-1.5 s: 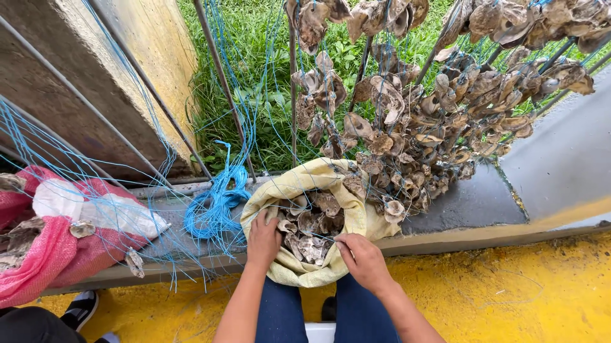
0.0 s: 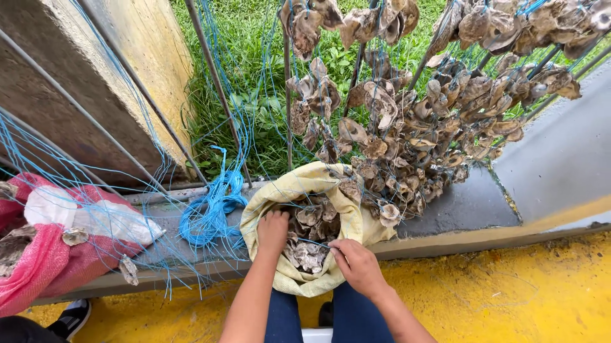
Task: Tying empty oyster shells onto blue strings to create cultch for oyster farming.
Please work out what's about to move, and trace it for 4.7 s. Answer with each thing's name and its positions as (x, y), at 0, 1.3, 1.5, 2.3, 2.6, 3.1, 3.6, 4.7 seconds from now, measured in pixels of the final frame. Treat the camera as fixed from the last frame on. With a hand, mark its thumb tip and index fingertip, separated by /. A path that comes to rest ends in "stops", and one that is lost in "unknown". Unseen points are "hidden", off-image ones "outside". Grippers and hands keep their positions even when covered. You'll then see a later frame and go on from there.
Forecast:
white oyster shell: hidden hidden hidden (314, 230) (323, 230) (321, 236) (341, 241) (351, 241)
blue string: (321, 245) (320, 245) (321, 245) (335, 242) (358, 240) (361, 246) (351, 233) (352, 271)
left hand: (281, 223)/(285, 218) (274, 227)/(272, 226) (275, 230)/(274, 224) (301, 232)/(304, 228) (308, 234)/(312, 225) (301, 236)/(312, 225) (338, 259)/(335, 227) (350, 295)/(348, 301)
right hand: (334, 251)/(333, 245) (333, 252)/(332, 245) (334, 252)/(331, 246) (338, 244)/(339, 238) (354, 245)/(356, 238) (356, 248)/(358, 243) (358, 243)/(351, 236) (358, 244)/(357, 236)

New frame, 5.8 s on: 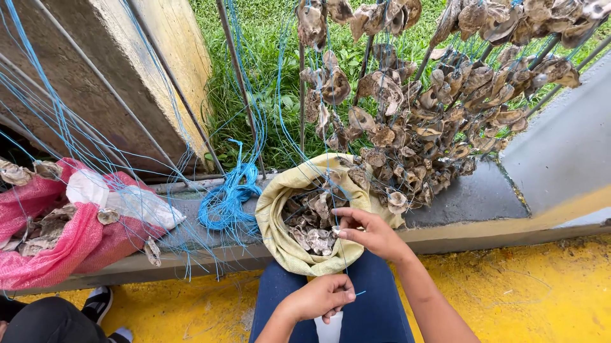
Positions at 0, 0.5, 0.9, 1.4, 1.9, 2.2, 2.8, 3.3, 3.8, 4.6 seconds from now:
white oyster shell: (338, 231) (345, 228) (396, 204) (347, 224) (338, 231) (367, 229) (364, 215) (362, 203) (355, 199) (352, 210)
blue string: (345, 259) (338, 204) (324, 217) (313, 279) (350, 267) (376, 204) (378, 188) (361, 199) (354, 197) (377, 208)
left hand: (354, 296)/(350, 300) (311, 182)/(320, 175) (263, 188)/(254, 188) (326, 239)/(340, 226) (332, 248)/(338, 239) (364, 246)/(364, 240) (364, 208)/(363, 202) (360, 208)/(359, 202) (352, 202)/(353, 201) (346, 201)/(345, 198)
right hand: (341, 234)/(334, 214) (348, 233)/(343, 228) (398, 203)/(395, 196) (352, 225)/(346, 219) (344, 230)/(339, 217) (374, 231)/(367, 220) (365, 219)/(369, 214) (367, 204)/(368, 201) (357, 205)/(360, 193) (376, 209)/(372, 205)

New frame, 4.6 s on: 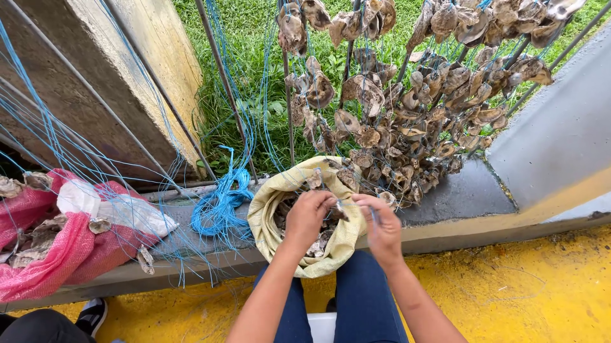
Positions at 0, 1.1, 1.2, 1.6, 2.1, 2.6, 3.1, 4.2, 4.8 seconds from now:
white oyster shell: (339, 210) (342, 229) (343, 230) (344, 231) (340, 232) (340, 230) (361, 198) stops
blue string: (363, 207) (353, 250) (352, 252) (347, 263) (338, 264) (335, 262) (357, 246) (357, 217) (357, 218)
left hand: (333, 201)/(332, 199) (334, 221)/(341, 213) (332, 223)/(341, 213) (337, 220)/(340, 209) (339, 220)/(336, 222) (338, 220)/(336, 221) (290, 150)/(302, 141) (258, 197)/(253, 197) (298, 203)/(296, 197)
right hand: (362, 208)/(358, 203) (359, 266)/(357, 263) (355, 270)/(353, 266) (344, 278)/(344, 273) (338, 276)/(338, 270) (335, 274)/(335, 268) (359, 256)/(360, 252) (359, 225)/(358, 221) (357, 227)/(357, 222)

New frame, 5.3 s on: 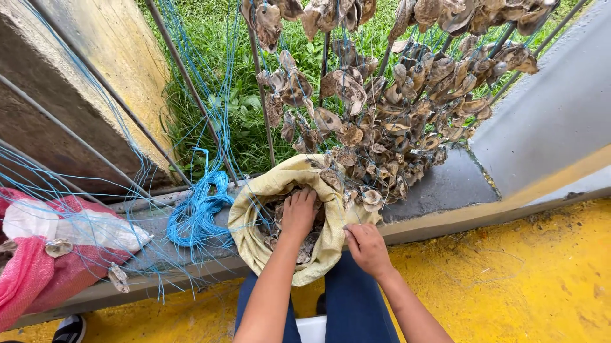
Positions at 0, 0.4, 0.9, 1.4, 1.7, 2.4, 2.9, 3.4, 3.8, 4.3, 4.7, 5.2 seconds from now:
small gray oyster shell: hidden hidden hidden hidden hidden hidden hidden hidden (304, 196) (298, 198) (294, 203) (281, 202)
blue string: (346, 225) (347, 225) (345, 226) (346, 225) (344, 226) (348, 218) (345, 218) (345, 219) (345, 222) (327, 219) (320, 226) (318, 228)
large pale oyster shell: hidden hidden (260, 208) (283, 215) (279, 216) (271, 219) stops
left hand: (315, 213)/(313, 192) (314, 209)/(301, 187) (271, 209)/(253, 206) (296, 220)/(279, 202) (301, 211)/(292, 189) (299, 196)/(297, 193) (298, 201)/(298, 198) (300, 202)/(302, 190) (302, 199)/(297, 191) (294, 201)/(291, 195) (294, 207)/(289, 203) (282, 208)/(276, 206)
right hand: (347, 233)/(347, 228) (349, 233)/(350, 230) (348, 234)/(348, 228) (348, 233)/(349, 227) (346, 233)/(346, 228) (351, 225)/(351, 220) (347, 226)/(348, 221) (347, 228)/(348, 223) (346, 230)/(345, 221) (337, 234)/(336, 227) (327, 237)/(328, 232) (323, 238)/(325, 233)

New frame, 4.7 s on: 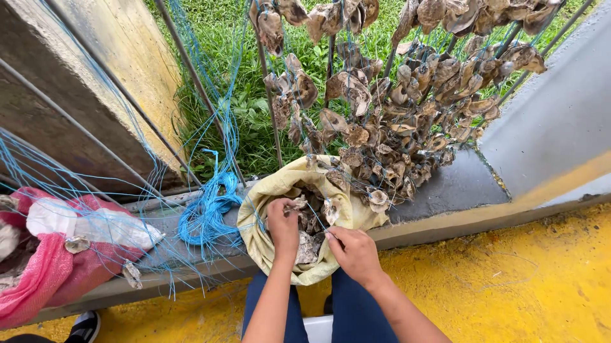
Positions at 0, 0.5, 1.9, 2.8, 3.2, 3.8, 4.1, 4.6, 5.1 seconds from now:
small gray oyster shell: (297, 203) (284, 202) (295, 212) (306, 222) (305, 226) (310, 235) (308, 250) (311, 269) (311, 268)
blue string: (322, 225) (320, 227) (311, 223) (306, 221) (306, 220) (307, 232) (308, 223) (305, 239) (306, 244)
left hand: (297, 207)/(292, 203) (285, 209)/(280, 207) (299, 218)/(292, 219) (299, 224)/(296, 218) (296, 225)/(292, 216) (312, 248)/(313, 243) (319, 275)/(323, 271) (308, 276)/(309, 272) (310, 274)/(313, 273)
right hand: (329, 236)/(330, 231) (325, 237)/(327, 233) (317, 231)/(318, 227) (314, 227)/(313, 224) (314, 226)/(313, 224) (319, 232)/(314, 227) (318, 250)/(312, 238) (315, 273)/(309, 261) (315, 271)/(308, 260)

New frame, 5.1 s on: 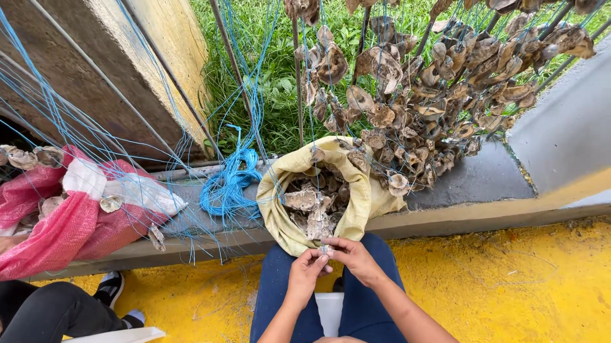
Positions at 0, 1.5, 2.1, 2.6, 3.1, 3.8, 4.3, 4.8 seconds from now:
small gray oyster shell: (326, 250) (330, 228) (322, 234) (324, 242) (327, 250) stops
blue string: (322, 227) (326, 222) (333, 245) (330, 252) (331, 259) stops
left hand: (324, 256)/(327, 255) (327, 227)/(326, 226) (319, 233)/(322, 228) (324, 234)/(326, 229) (327, 239)/(330, 234) stops
right hand: (329, 253)/(322, 242) (337, 232)/(341, 219) (339, 257)/(343, 257) (339, 270)/(340, 269) (339, 274)/(339, 271) stops

